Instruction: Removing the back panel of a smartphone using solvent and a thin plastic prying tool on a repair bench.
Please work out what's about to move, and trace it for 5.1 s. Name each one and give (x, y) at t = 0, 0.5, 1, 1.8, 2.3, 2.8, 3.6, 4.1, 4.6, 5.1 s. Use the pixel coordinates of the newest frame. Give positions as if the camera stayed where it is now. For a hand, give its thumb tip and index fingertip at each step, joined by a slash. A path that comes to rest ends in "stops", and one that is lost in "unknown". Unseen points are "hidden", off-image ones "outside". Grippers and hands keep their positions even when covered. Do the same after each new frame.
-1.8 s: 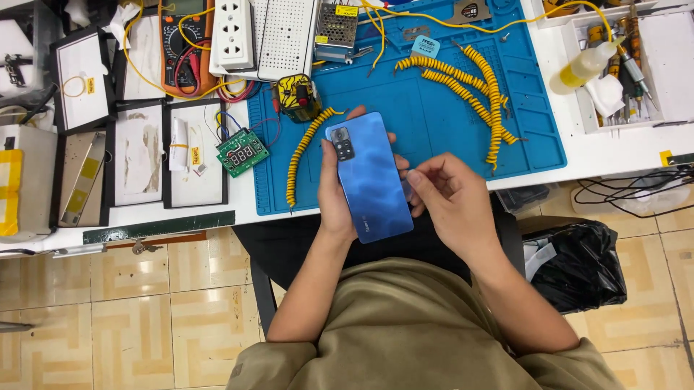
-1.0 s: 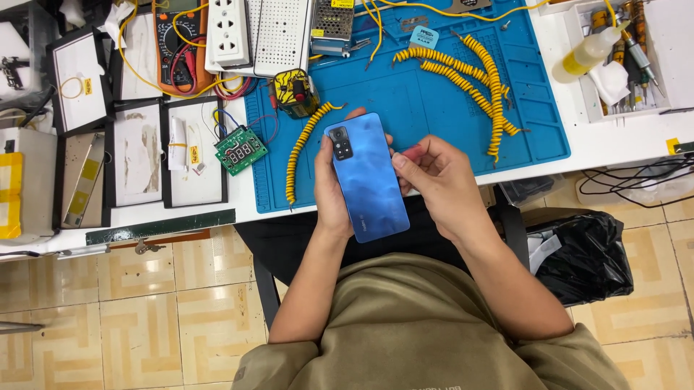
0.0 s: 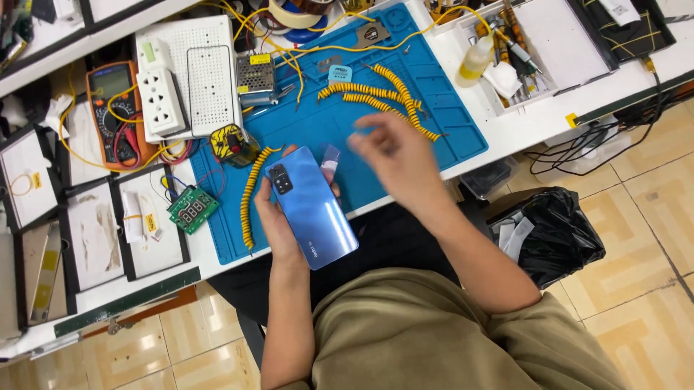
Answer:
thin clear plastic prying sheet: (330, 163) (322, 157) (322, 160) (325, 151) (326, 156) (326, 156) (329, 159) (331, 158) (333, 149) (333, 148)
squeeze bottle of yellow solvent: (475, 61) (469, 72) (367, 193) (481, 64) stops
left hand: (262, 176)/(294, 146) (262, 177)/(291, 147) (257, 179)/(282, 148) (262, 176)/(277, 143) (259, 177)/(281, 148) (257, 172)/(277, 145) (254, 177)/(273, 153) (253, 177)/(279, 151) (261, 171)/(283, 143) (260, 167)/(289, 143)
right hand: (363, 133)/(370, 124) (450, 79)/(486, 58) (354, 210)/(347, 173) (469, 74)/(490, 50) (345, 163)/(343, 154) (321, 161)/(324, 162) (321, 165)/(324, 167) (318, 163)/(324, 164) (319, 155)/(327, 157) (318, 150)/(325, 154)

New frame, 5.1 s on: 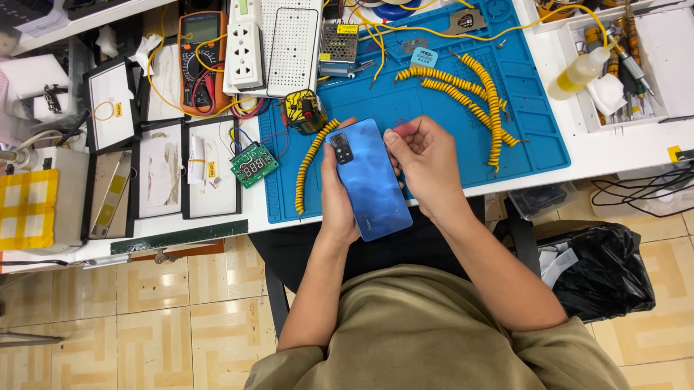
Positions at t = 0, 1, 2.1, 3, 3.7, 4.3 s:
thin clear plastic prying sheet: (402, 132) (406, 134) (402, 132) (407, 157) stops
left hand: (329, 136)/(359, 119) (324, 146)/(353, 127) (327, 144)/(357, 125) (346, 147)/(379, 127) stops
right hand: (387, 131)/(393, 137) (388, 137)/(393, 144) (384, 144)/(390, 137) (407, 152)/(405, 169) stops

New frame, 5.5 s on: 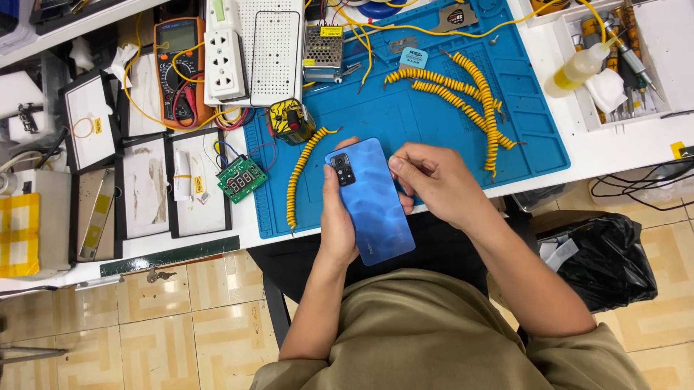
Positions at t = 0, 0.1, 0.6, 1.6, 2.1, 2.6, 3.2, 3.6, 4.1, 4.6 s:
thin clear plastic prying sheet: (394, 169) (393, 170) (393, 166) (394, 165) (391, 162) (391, 160) (389, 157) (387, 155) (388, 154) (395, 154)
right hand: (393, 161)/(393, 185) (395, 161)/(395, 184) (395, 159)/(393, 180) (394, 155)/(399, 177) (397, 151)/(395, 174) (394, 148)/(391, 170) (391, 146)/(391, 167) (388, 143)/(387, 165) (387, 140)/(387, 161) (401, 154)/(390, 156)

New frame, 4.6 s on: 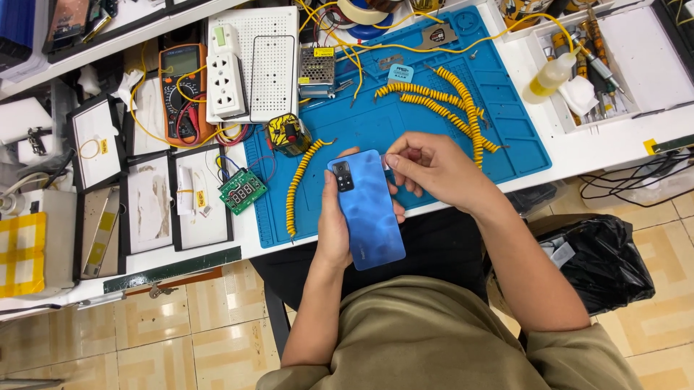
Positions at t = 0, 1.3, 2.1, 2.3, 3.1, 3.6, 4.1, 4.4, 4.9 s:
thin clear plastic prying sheet: (386, 161) (399, 160) (375, 130) (369, 134) (372, 136) (368, 138) (373, 133) (372, 133) (378, 139)
squeeze bottle of yellow solvent: (550, 78) (550, 78) (550, 78) (542, 92) (421, 170) (575, 89) (571, 87) (548, 95) (548, 95)
left hand: (328, 172)/(357, 149) (343, 167)/(376, 154) (323, 165)/(353, 142) (318, 165)/(350, 143) (315, 169)/(354, 147) (317, 172)/(349, 149) (320, 170)/(355, 146) (317, 171)/(352, 146) (322, 175)/(358, 151)
right hand: (392, 161)/(382, 164) (398, 154)/(404, 162) (530, 95)/(580, 66) (525, 101)/(568, 86) (410, 189)/(405, 153) (547, 97)/(584, 69) (557, 99)/(584, 71) (519, 123)/(533, 102) (375, 150)/(380, 148)

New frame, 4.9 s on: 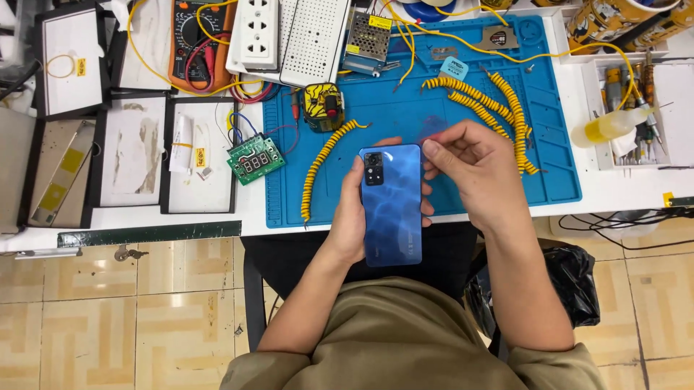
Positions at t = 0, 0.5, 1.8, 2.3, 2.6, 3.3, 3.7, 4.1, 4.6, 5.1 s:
thin clear plastic prying sheet: (430, 132) (420, 129) (415, 130) (416, 125) (433, 134) (426, 131) (426, 132) (425, 132) (423, 134) (418, 134)
left hand: (360, 158)/(401, 139) (355, 156)/(391, 137) (359, 154)/(397, 138) (364, 154)/(400, 139) (375, 154)/(415, 144) (373, 156)/(413, 147) (373, 155)/(413, 147) (374, 154)/(415, 147) (377, 156)/(411, 147) (380, 157)/(412, 150)
right hand: (425, 143)/(429, 142) (414, 141)/(417, 145) (410, 141)/(419, 145) (413, 142)/(417, 140) (426, 150)/(431, 150) (418, 142)/(429, 150) stops

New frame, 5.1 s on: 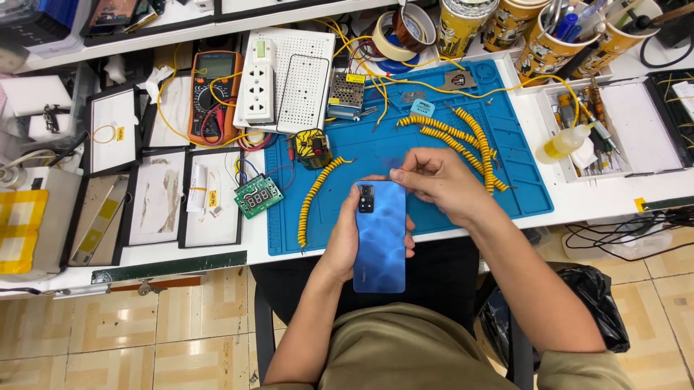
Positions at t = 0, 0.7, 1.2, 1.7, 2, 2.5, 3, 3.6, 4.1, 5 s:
thin clear plastic prying sheet: (391, 165) (395, 163) (392, 161) (407, 172) (406, 175) (392, 172) (382, 172) (376, 171) (366, 168) (361, 169)
left hand: (359, 186)/(389, 178) (360, 181)/(401, 186) (356, 180)/(408, 199) (377, 181)/(422, 218) (384, 182)/(420, 217) (382, 178)/(419, 213) (373, 179)/(417, 211) (370, 179)/(416, 211) stops
right hand: (394, 175)/(401, 181) (391, 172)/(398, 180) (390, 174)/(398, 183) (404, 181)/(403, 181) (400, 184)/(402, 183) (391, 184)/(390, 181) (383, 175)/(385, 176) (385, 177)/(384, 177) (377, 172)/(378, 174) (372, 169)/(373, 171)

